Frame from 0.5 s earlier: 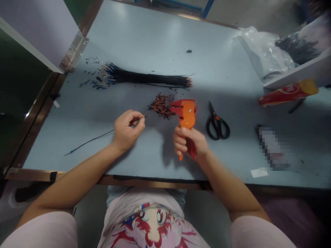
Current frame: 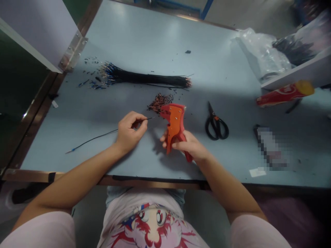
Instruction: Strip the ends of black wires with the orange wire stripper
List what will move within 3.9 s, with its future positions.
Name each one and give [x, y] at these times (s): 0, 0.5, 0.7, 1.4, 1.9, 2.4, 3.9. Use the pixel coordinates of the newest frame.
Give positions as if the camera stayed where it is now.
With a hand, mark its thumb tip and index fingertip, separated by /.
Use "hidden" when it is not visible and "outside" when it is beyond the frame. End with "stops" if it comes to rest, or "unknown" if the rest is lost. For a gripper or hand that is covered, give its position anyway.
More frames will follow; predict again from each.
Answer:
orange wire stripper: [175, 125] [172, 128] [170, 129] [170, 131] [170, 132] [171, 133] [176, 128]
single black wire: [109, 133] [109, 131] [112, 130] [112, 130] [112, 130] [112, 130] [110, 125]
right hand: [172, 146]/[166, 133] [169, 143]/[161, 136] [167, 144]/[160, 138] [165, 148]/[160, 145] [165, 147]/[161, 147] [164, 149]/[168, 155] [176, 137]/[173, 142]

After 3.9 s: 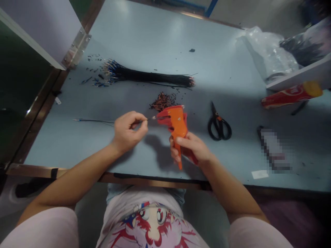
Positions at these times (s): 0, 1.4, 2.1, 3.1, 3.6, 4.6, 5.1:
orange wire stripper: [179, 127] [171, 131] [172, 131] [201, 115] [177, 126] [173, 132] [173, 133]
single black wire: [112, 123] [117, 121] [117, 121] [106, 117] [113, 118] [119, 121] [119, 121]
left hand: [143, 119]/[144, 120] [149, 123]/[150, 123] [149, 122]/[149, 125] [142, 115]/[142, 117] [145, 119]/[147, 119] [150, 123]/[151, 124] [149, 124]/[150, 126]
right hand: [178, 137]/[175, 142] [170, 146]/[162, 146] [169, 146]/[164, 147] [194, 124]/[188, 131] [176, 139]/[167, 141] [173, 147]/[164, 149] [169, 147]/[167, 151]

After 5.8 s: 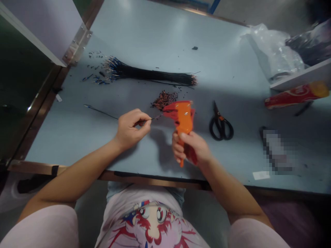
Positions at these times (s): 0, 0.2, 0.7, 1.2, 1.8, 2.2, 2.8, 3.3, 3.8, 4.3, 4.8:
orange wire stripper: [185, 123] [198, 115] [178, 123] [177, 124] [176, 128] [174, 131] [175, 133] [174, 133] [172, 130] [182, 121] [178, 122]
single black wire: [117, 118] [114, 117] [118, 116] [117, 117] [125, 124] [128, 125] [131, 128] [131, 128] [129, 128] [121, 118] [109, 126]
left hand: [149, 121]/[150, 123] [148, 118]/[148, 120] [149, 120]/[151, 120] [150, 125]/[152, 124] [157, 128]/[159, 128] [161, 132]/[162, 133] [165, 135]/[164, 134] [165, 135]/[164, 134] [165, 132]/[164, 131] [149, 118]/[151, 117] [143, 116]/[145, 116]
right hand: [183, 133]/[183, 142] [192, 125]/[185, 130] [176, 137]/[168, 133] [175, 139]/[167, 134] [176, 141]/[167, 138] [176, 148]/[165, 146] [174, 146]/[167, 150] [174, 145]/[168, 151] [172, 135]/[171, 148] [181, 126]/[174, 132] [177, 128]/[170, 132]

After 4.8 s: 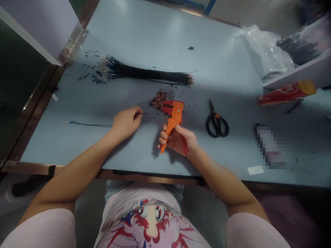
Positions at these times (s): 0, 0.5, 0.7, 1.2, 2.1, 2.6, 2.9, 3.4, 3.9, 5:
orange wire stripper: [175, 119] [173, 120] [172, 120] [172, 120] [172, 120] [168, 126] [168, 126] [170, 128] [170, 129] [174, 129]
single black wire: [107, 125] [90, 120] [101, 123] [101, 113] [110, 110] [116, 119] stops
left hand: [141, 115]/[142, 115] [123, 109]/[125, 110] [134, 112]/[135, 113] [130, 107]/[131, 106] [139, 108]/[143, 107] [144, 115]/[145, 115] [146, 117]/[147, 117] [147, 119]/[149, 118] [148, 119]/[150, 119] [149, 122]/[150, 123]
right hand: [174, 125]/[167, 129] [173, 127]/[165, 130] [172, 127]/[164, 130] [171, 127]/[164, 130] [171, 127]/[164, 130] [167, 142]/[159, 139] [165, 144]/[158, 140] [165, 145]/[160, 144] [165, 143]/[162, 146] [168, 144]/[172, 151]

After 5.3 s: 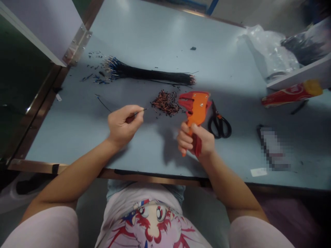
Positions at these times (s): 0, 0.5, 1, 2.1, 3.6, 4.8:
orange wire stripper: [198, 115] [175, 125] [176, 125] [173, 131] [174, 132] [176, 122]
single black wire: [111, 112] [117, 114] [120, 115] [121, 117] [122, 118] [124, 111]
left hand: [143, 114]/[145, 113] [144, 117]/[146, 116] [146, 123]/[150, 123] [150, 120]/[151, 120] [150, 123]/[152, 123] [145, 117]/[147, 115]
right hand: [189, 127]/[186, 135] [174, 140]/[164, 138] [174, 143]/[165, 140] [172, 149]/[162, 146] [167, 152]/[172, 153] [172, 135]/[166, 130]

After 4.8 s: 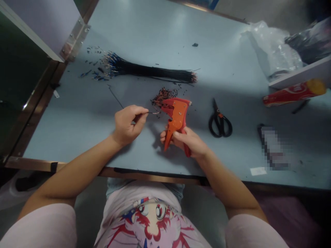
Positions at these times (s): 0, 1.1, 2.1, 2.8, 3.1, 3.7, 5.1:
orange wire stripper: [177, 120] [173, 125] [174, 127] [173, 129] [174, 130] [175, 124] [187, 116]
left hand: [145, 115]/[147, 113] [150, 116]/[151, 117] [151, 117]/[152, 118] [150, 119]/[151, 122] [150, 120]/[152, 123] [150, 118]/[151, 121] [152, 118]/[154, 117]
right hand: [173, 134]/[167, 128] [170, 141]/[163, 136] [172, 142]/[163, 139] [167, 144]/[166, 145] [167, 144]/[169, 147] [170, 137]/[174, 143] [179, 130]/[176, 126]

